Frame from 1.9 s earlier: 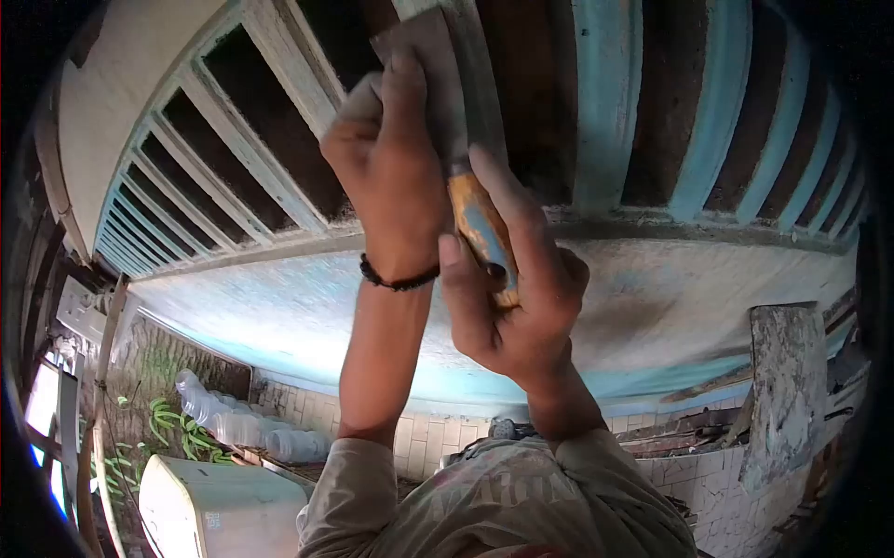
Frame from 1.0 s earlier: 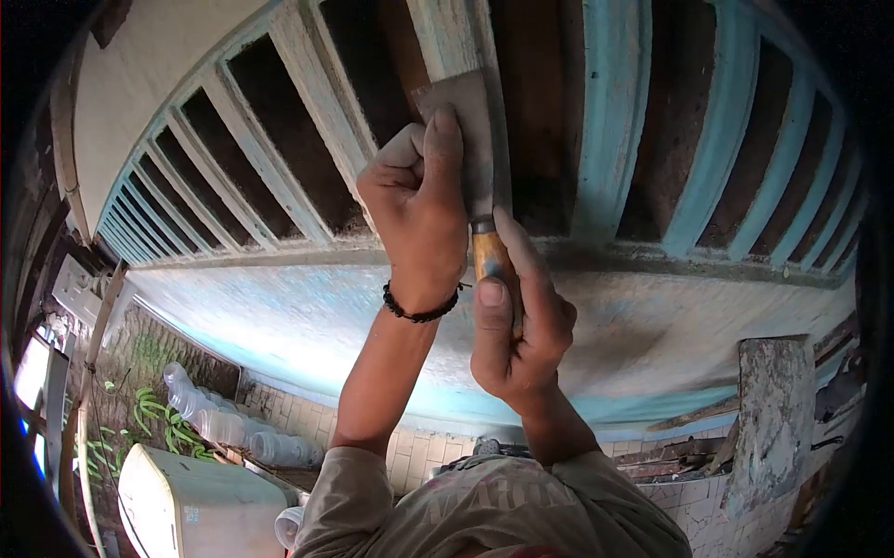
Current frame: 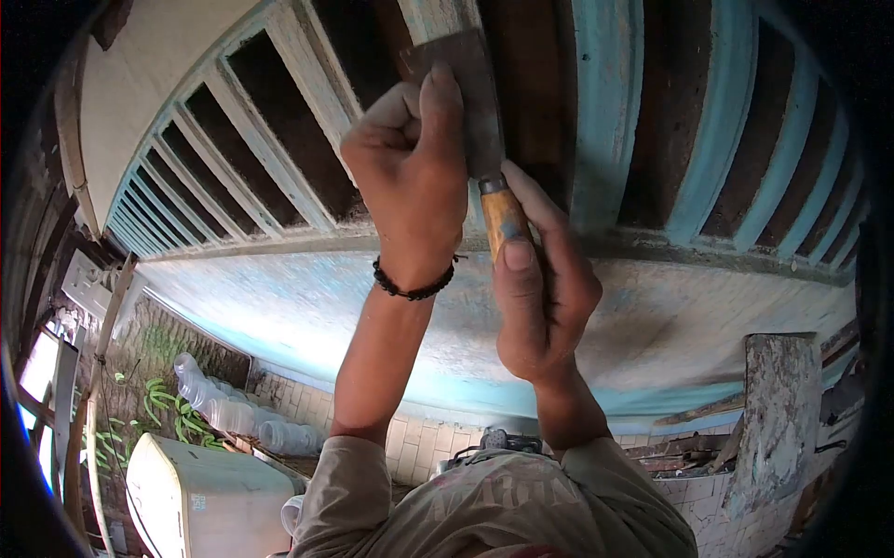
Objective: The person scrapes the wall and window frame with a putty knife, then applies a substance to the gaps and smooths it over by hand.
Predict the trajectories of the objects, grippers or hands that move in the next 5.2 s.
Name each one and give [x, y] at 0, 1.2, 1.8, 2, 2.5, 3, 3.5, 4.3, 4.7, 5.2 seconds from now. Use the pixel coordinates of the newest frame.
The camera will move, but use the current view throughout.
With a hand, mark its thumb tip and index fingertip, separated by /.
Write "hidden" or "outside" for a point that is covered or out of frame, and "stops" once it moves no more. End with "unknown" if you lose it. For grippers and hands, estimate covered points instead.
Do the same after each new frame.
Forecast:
putty knife with yellow handle: [486, 159] [504, 140] [494, 150] [485, 108] [486, 118] [498, 102] [516, 192] [529, 288] [524, 232] [529, 247]
left hand: [443, 77]/[444, 149] [446, 57]/[448, 140] [436, 68]/[436, 142] [424, 28]/[432, 102] [422, 31]/[434, 102] [433, 13]/[445, 80] [488, 161]/[490, 203] [505, 455]/[504, 453] stops
right hand: [512, 248]/[515, 171] [562, 204]/[521, 149] [535, 224]/[526, 154] [541, 196]/[511, 131] [538, 200]/[515, 130] [552, 184]/[525, 119] [491, 277]/[511, 227] [533, 290]/[529, 255] [536, 297]/[531, 256] [530, 314]/[531, 269]

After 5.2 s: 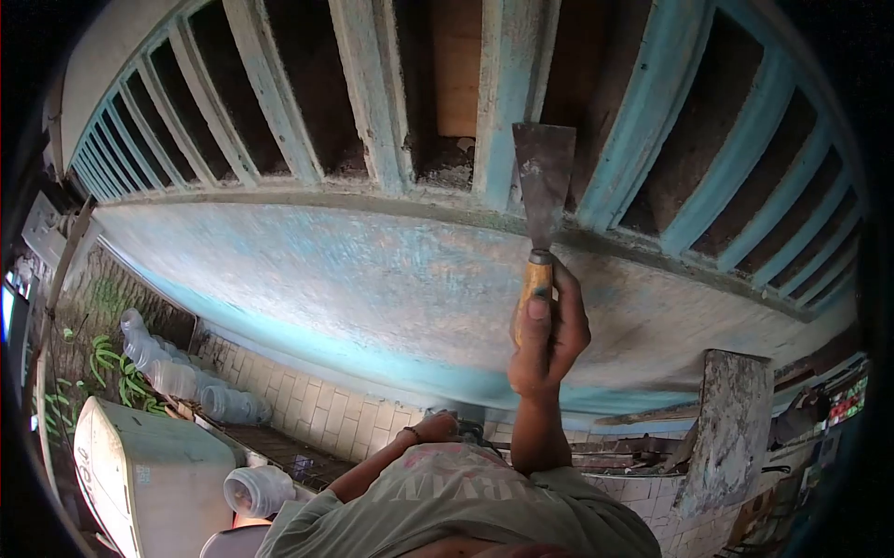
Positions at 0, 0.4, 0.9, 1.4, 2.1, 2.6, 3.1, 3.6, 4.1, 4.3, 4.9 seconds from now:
putty knife with yellow handle: [541, 232] [513, 264] [515, 268] [526, 255] [519, 249] [508, 246] [487, 256] [471, 261] [460, 257] [456, 257] [458, 265]
left hand: [461, 442]/[450, 435] [456, 405]/[456, 395] [494, 289]/[492, 300] [516, 260]/[513, 288] [507, 252]/[510, 278] [499, 239]/[505, 266] [481, 247]/[494, 274] [466, 245]/[475, 275] [452, 232]/[468, 276] stops
right hand: [535, 299]/[536, 254] [504, 318]/[512, 281] [501, 325]/[522, 284] [505, 323]/[533, 277] [499, 319]/[524, 274] [486, 314]/[515, 267] [459, 321]/[495, 273] [406, 329]/[478, 279] [389, 325]/[435, 294] stops

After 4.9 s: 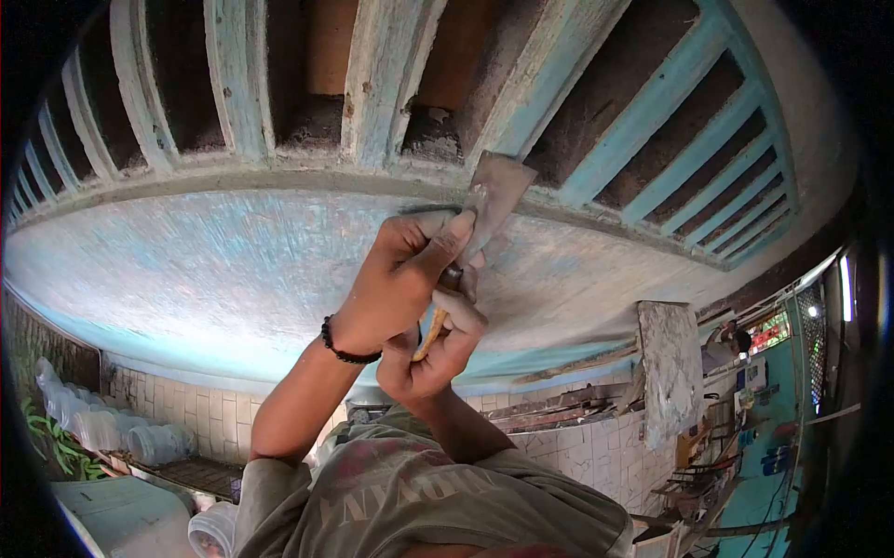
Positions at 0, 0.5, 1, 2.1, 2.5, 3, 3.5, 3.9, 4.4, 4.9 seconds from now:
putty knife with yellow handle: [468, 248] [494, 250] [517, 227] [532, 213] [529, 208] [521, 210] [537, 206] [547, 197] [573, 170] [568, 134]
left hand: [465, 218]/[474, 261] [494, 228]/[499, 263] [518, 200]/[495, 240] [529, 188]/[505, 231] [525, 178]/[503, 227] [518, 178]/[503, 231] [538, 169]/[517, 214] [550, 155]/[526, 205] [579, 117]/[546, 167] [566, 74]/[571, 149]
right hand: [387, 326]/[437, 283] [456, 322]/[475, 292] [509, 298]/[513, 248] [518, 285]/[536, 234] [515, 281]/[540, 228] [502, 291]/[519, 234] [526, 276]/[539, 220] [545, 266]/[557, 208] [571, 241]/[586, 174] [528, 237]/[578, 154]

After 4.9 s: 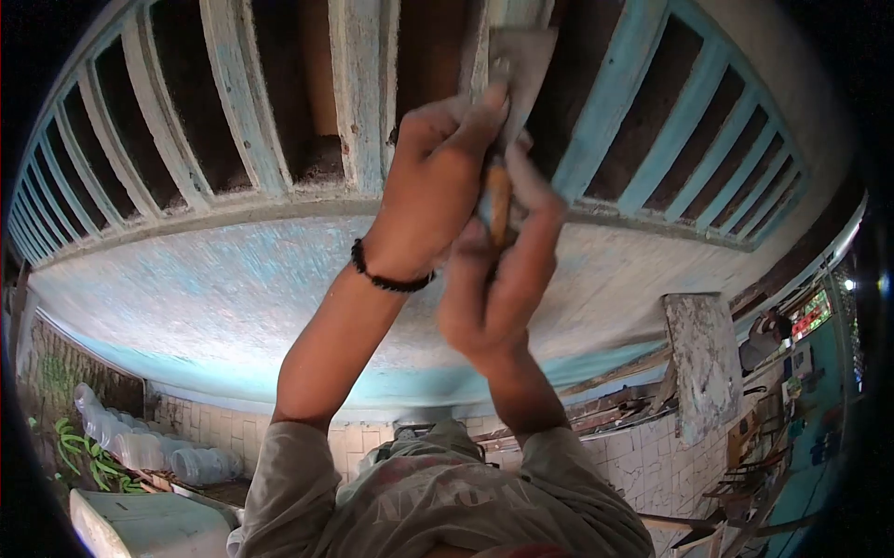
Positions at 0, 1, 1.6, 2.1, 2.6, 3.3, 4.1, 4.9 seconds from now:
putty knife with yellow handle: [506, 137] [485, 131] [548, 126] [548, 118] [542, 168] [514, 229] [507, 237] [514, 226]
left hand: [497, 85]/[519, 149] [492, 86]/[515, 133] [541, 83]/[538, 148] [540, 62]/[541, 134] [539, 120]/[530, 181] [511, 193]/[500, 242] [506, 203]/[505, 258] [508, 194]/[499, 244]
right hand: [481, 229]/[516, 151] [431, 232]/[468, 173] [531, 195]/[562, 146] [549, 189]/[566, 134] [541, 232]/[545, 188] [518, 286]/[523, 239] [501, 293]/[517, 250] [509, 284]/[522, 242]

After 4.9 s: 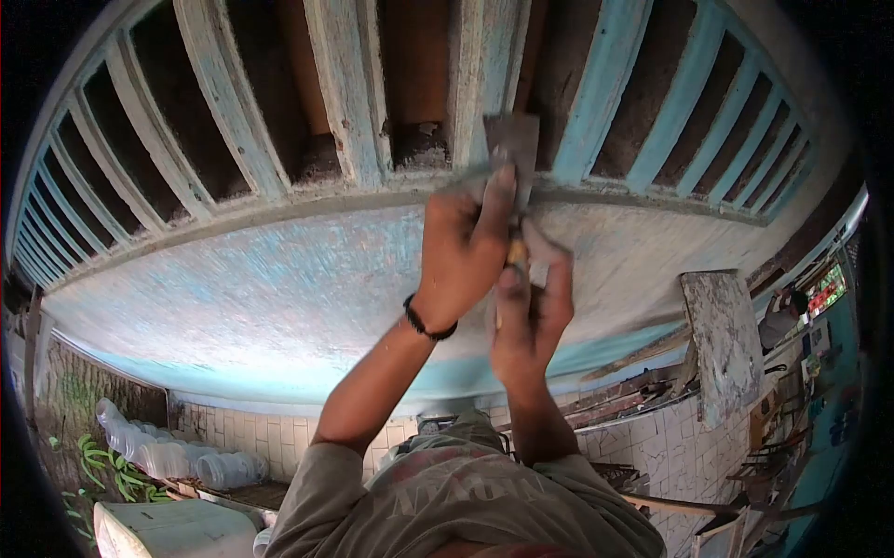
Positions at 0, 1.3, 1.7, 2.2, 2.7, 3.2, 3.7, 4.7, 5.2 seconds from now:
putty knife with yellow handle: [518, 209] [525, 186] [525, 168] [487, 146] [465, 135] [460, 116] [473, 117] [473, 68] [471, 81]
left hand: [509, 177]/[504, 230] [516, 141]/[515, 199] [513, 114]/[513, 176] [481, 67]/[516, 126] [463, 82]/[500, 90] [464, 63]/[508, 87] [477, 59]/[512, 96] [477, 7]/[513, 43] [473, 14]/[507, 27]
right hand: [516, 271]/[527, 226] [529, 243]/[539, 194] [525, 223]/[535, 171] [451, 235]/[497, 154] [415, 227]/[469, 149] [406, 221]/[459, 127] [425, 221]/[478, 131] [422, 174]/[479, 79] [413, 189]/[475, 83]

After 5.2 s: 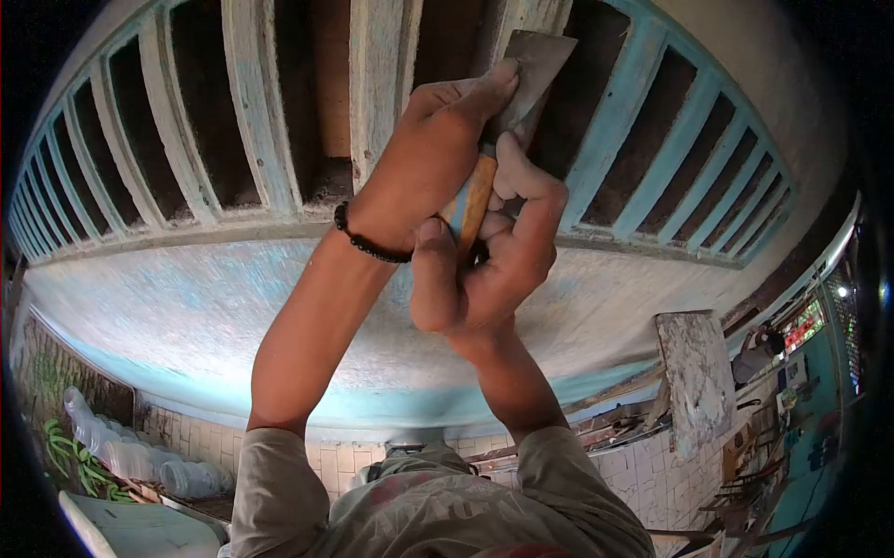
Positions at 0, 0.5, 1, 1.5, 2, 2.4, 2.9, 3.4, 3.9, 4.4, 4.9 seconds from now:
putty knife with yellow handle: [497, 135] [508, 111] [510, 132] [519, 143] [484, 293] [488, 268] [497, 276] [495, 280] [490, 283] [483, 287] [477, 290]
left hand: [507, 73]/[529, 85] [513, 51]/[531, 105] [521, 68]/[536, 105] [509, 77]/[513, 141] [483, 280]/[492, 298] [484, 246]/[502, 274] [494, 258]/[504, 284] [493, 255]/[507, 289] [485, 261]/[503, 296] [476, 266]/[495, 302] [472, 266]/[485, 300]
right hand: [438, 227]/[505, 141] [453, 210]/[513, 124] [461, 211]/[521, 136] [481, 232]/[530, 152] [489, 337]/[504, 297] [494, 317]/[495, 285] [505, 326]/[504, 290] [505, 329]/[503, 298] [500, 335]/[492, 310] [490, 344]/[491, 312] [478, 342]/[483, 306]

